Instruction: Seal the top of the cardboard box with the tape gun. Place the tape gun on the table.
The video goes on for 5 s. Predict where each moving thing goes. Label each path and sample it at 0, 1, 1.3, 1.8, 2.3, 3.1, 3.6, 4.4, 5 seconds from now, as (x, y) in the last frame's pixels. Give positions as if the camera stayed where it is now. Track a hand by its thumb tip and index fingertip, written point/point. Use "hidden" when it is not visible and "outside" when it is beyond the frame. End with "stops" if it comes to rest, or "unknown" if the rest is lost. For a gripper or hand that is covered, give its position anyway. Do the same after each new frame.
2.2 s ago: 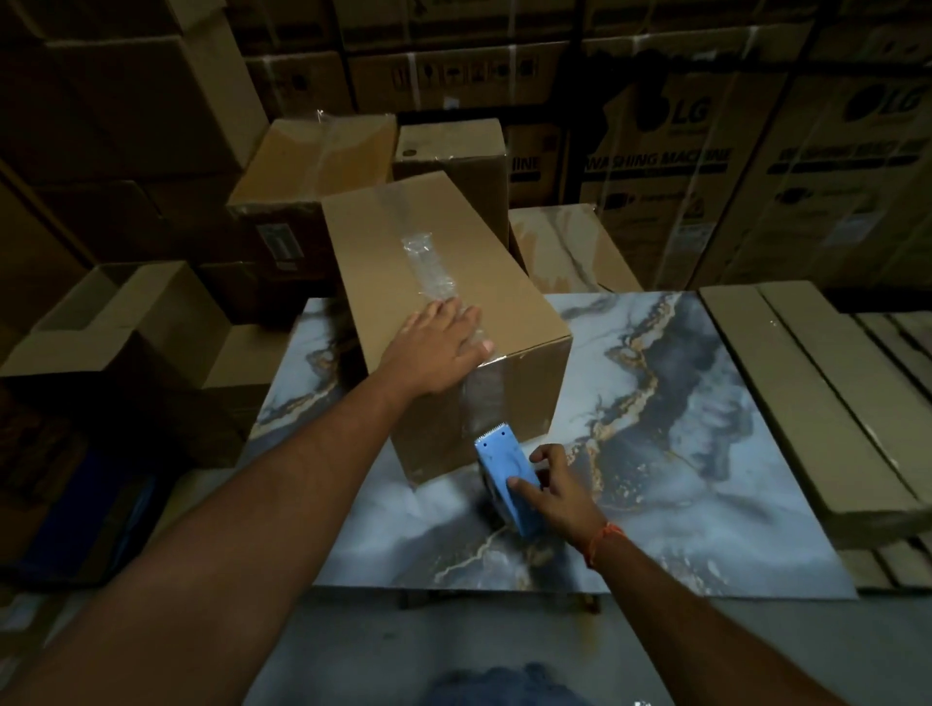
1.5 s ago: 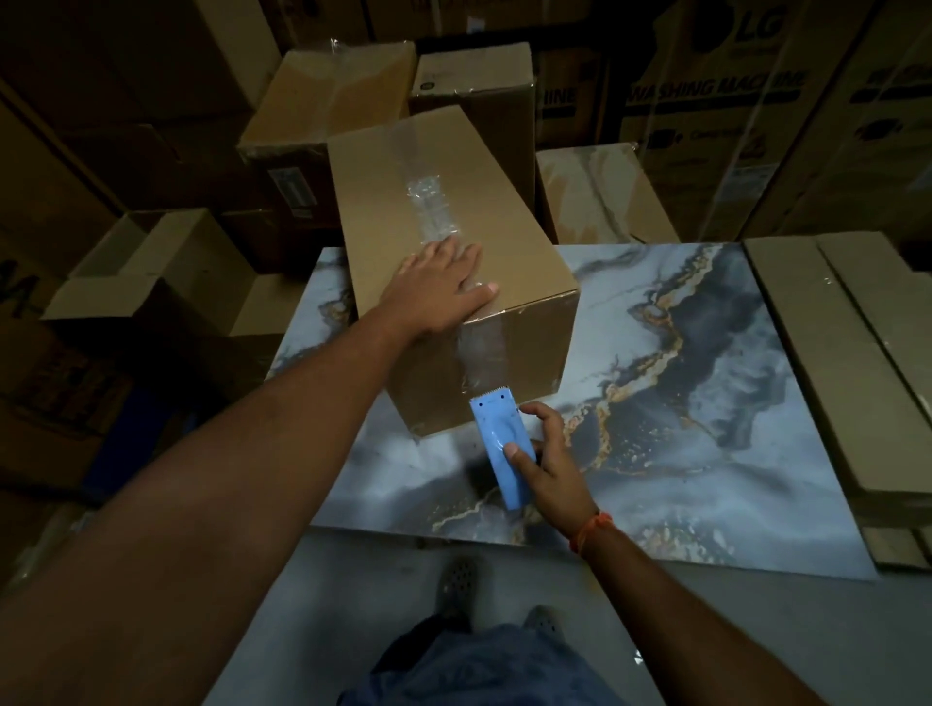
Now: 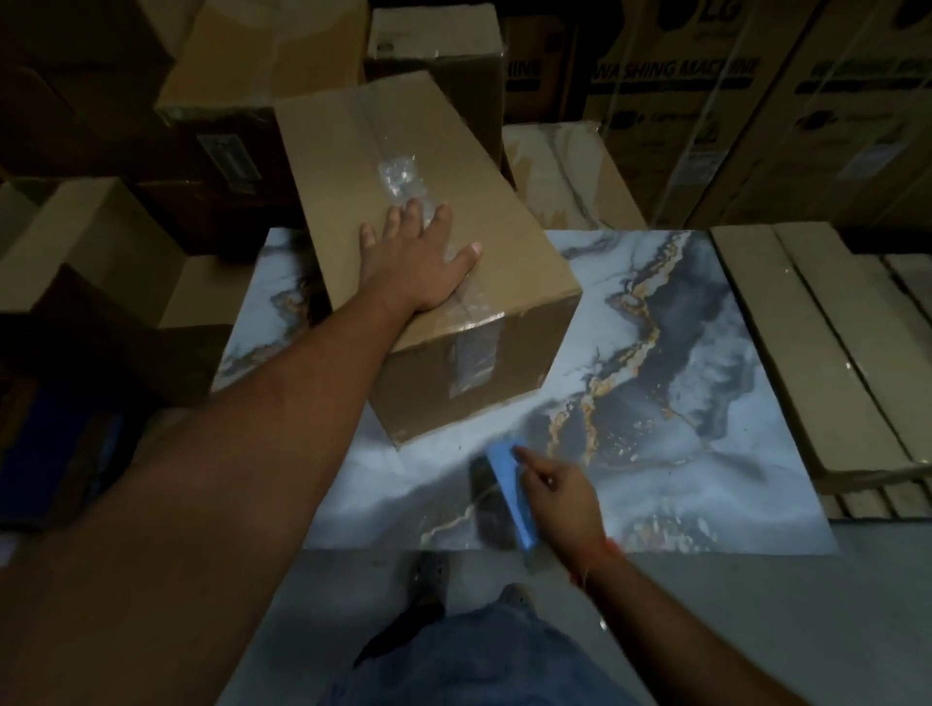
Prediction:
blue tape gun with clear tape roll: (514, 492) (579, 435) (577, 438) (577, 438) (576, 427) (614, 401) (614, 385) (586, 389) (580, 384)
left hand: (478, 239)/(442, 197) (476, 245)/(443, 202) (474, 244)/(443, 202) (478, 248)/(439, 202) (476, 218)/(423, 181) (563, 377)/(530, 318) (597, 378)/(580, 366) (604, 406)/(573, 359) (599, 405)/(566, 353)
right hand: (528, 466)/(516, 446) (505, 438)/(541, 380) (392, 407)/(485, 341) (423, 452)/(466, 405) (543, 454)/(561, 406) (592, 429)/(580, 384) (601, 426)/(593, 394) (615, 365)/(616, 343) (626, 368)/(616, 356)

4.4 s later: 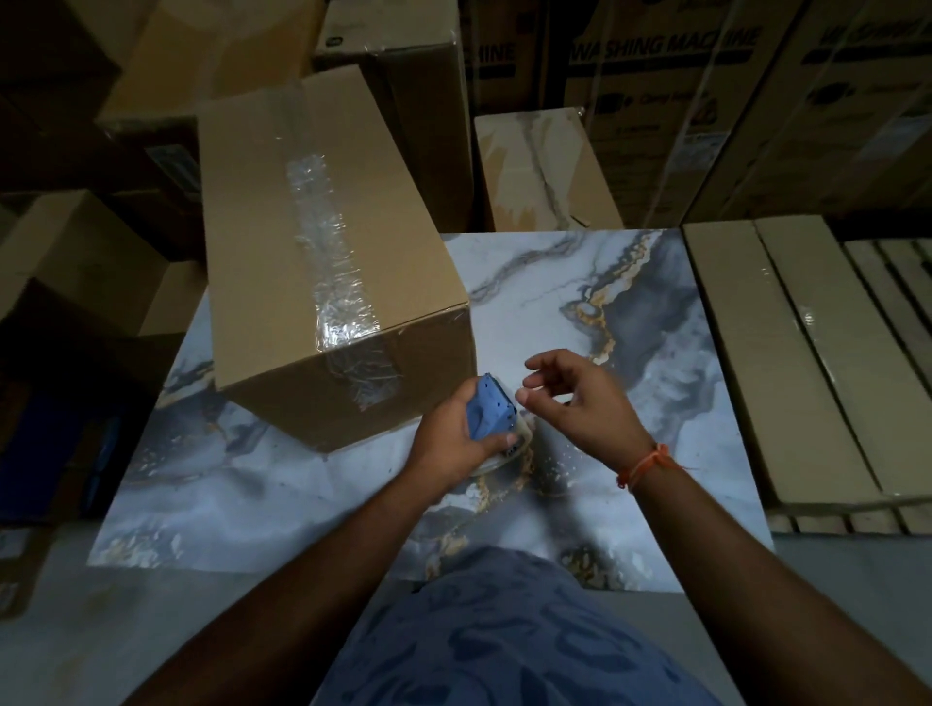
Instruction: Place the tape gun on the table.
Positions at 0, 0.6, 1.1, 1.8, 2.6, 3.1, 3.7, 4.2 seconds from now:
blue tape gun with clear tape roll: (492, 419) (485, 414) (484, 414) (473, 419) (481, 420) (491, 421) (460, 428) (540, 454)
left hand: (517, 435)/(493, 382) (512, 434)/(486, 375) (507, 437)/(485, 376) (498, 443)/(478, 379) (501, 441)/(483, 383) (509, 447)/(497, 384) (466, 456)/(468, 396) (540, 477)/(545, 431)
right hand: (521, 394)/(529, 369) (542, 395)/(533, 382) (514, 400)/(515, 384) (528, 409)/(512, 378) (530, 410)/(524, 400) (547, 417)/(543, 407) (623, 406)/(617, 395) (694, 452)/(690, 441)

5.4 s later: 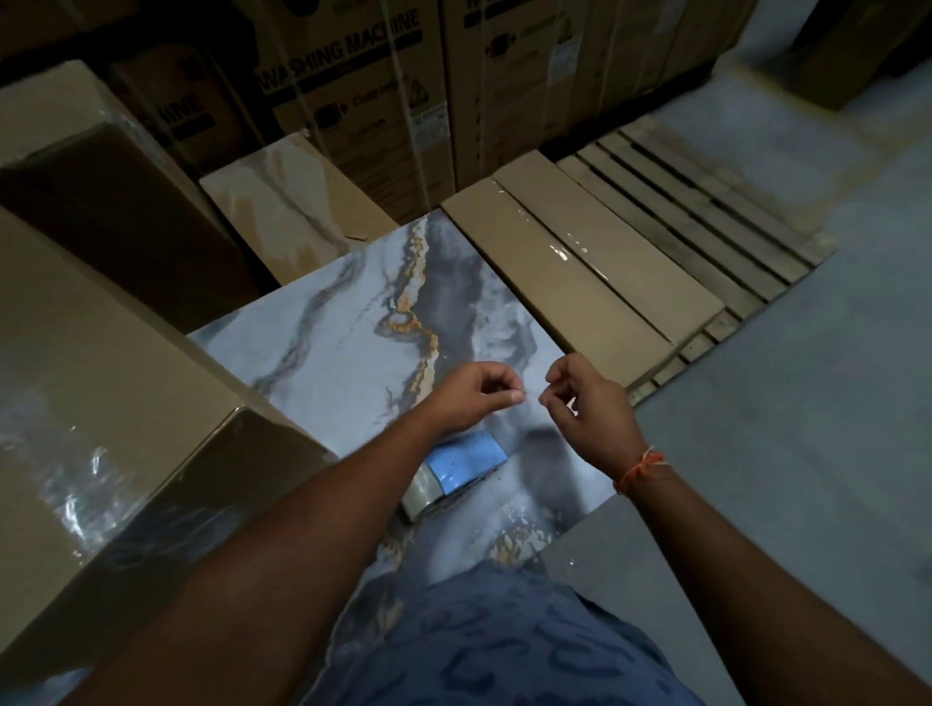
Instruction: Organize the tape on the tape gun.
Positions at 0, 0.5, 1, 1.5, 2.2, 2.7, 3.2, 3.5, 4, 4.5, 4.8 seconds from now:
blue tape gun with clear tape roll: (453, 470) (453, 470) (453, 470) (453, 470) (453, 470) (453, 470) (449, 476) (453, 472) (482, 447) (494, 466) (495, 474)
left hand: (516, 401)/(515, 400) (521, 390)/(522, 398) (506, 403)/(505, 391) (497, 417)/(507, 400) (492, 430)/(496, 422) (470, 404)/(470, 416) (475, 451)/(464, 448) (469, 458)/(468, 425) (477, 467)/(496, 457) (520, 510)/(537, 489) (523, 522)/(537, 502)
right hand: (551, 396)/(556, 381) (533, 423)/(558, 413) (530, 424)/(544, 427) (521, 436)/(523, 418) (506, 448)/(519, 424) (479, 463)/(480, 458) (476, 482)/(475, 463) (487, 482)/(476, 468) (512, 465)/(509, 453) (577, 499)/(567, 486) (584, 509)/(575, 502)

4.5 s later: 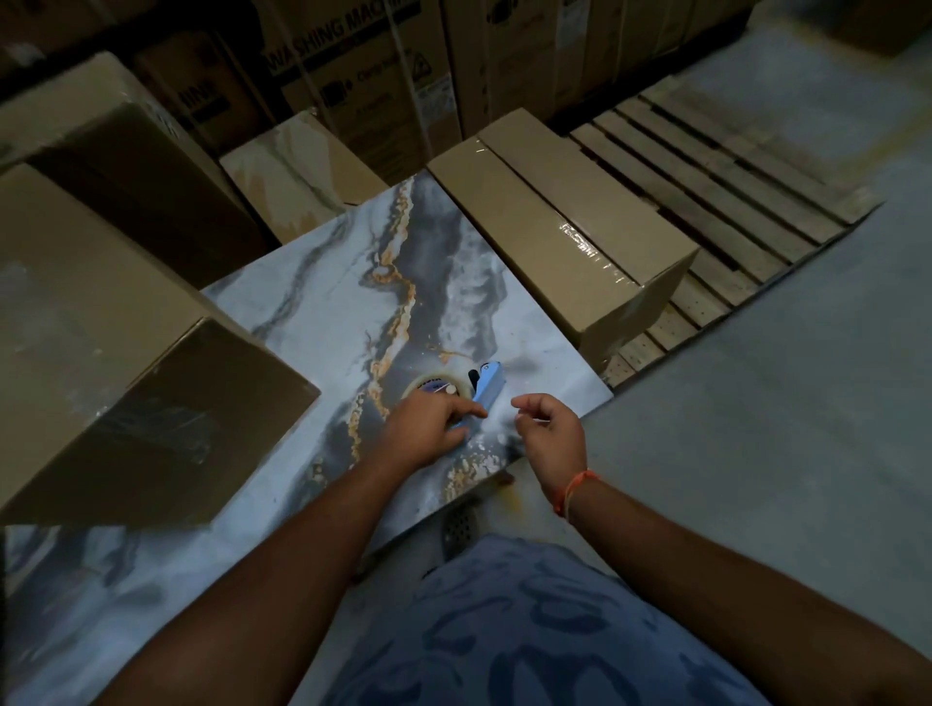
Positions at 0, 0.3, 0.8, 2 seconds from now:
blue tape gun with clear tape roll: (454, 396) (457, 403) (451, 419) (440, 415)
left hand: (467, 428)/(487, 412) (469, 438)/(486, 423) (451, 457)/(481, 439) (441, 472)/(455, 464)
right hand: (523, 420)/(514, 408) (531, 430)/(518, 421) (524, 436)/(517, 429) (501, 403)/(500, 394)

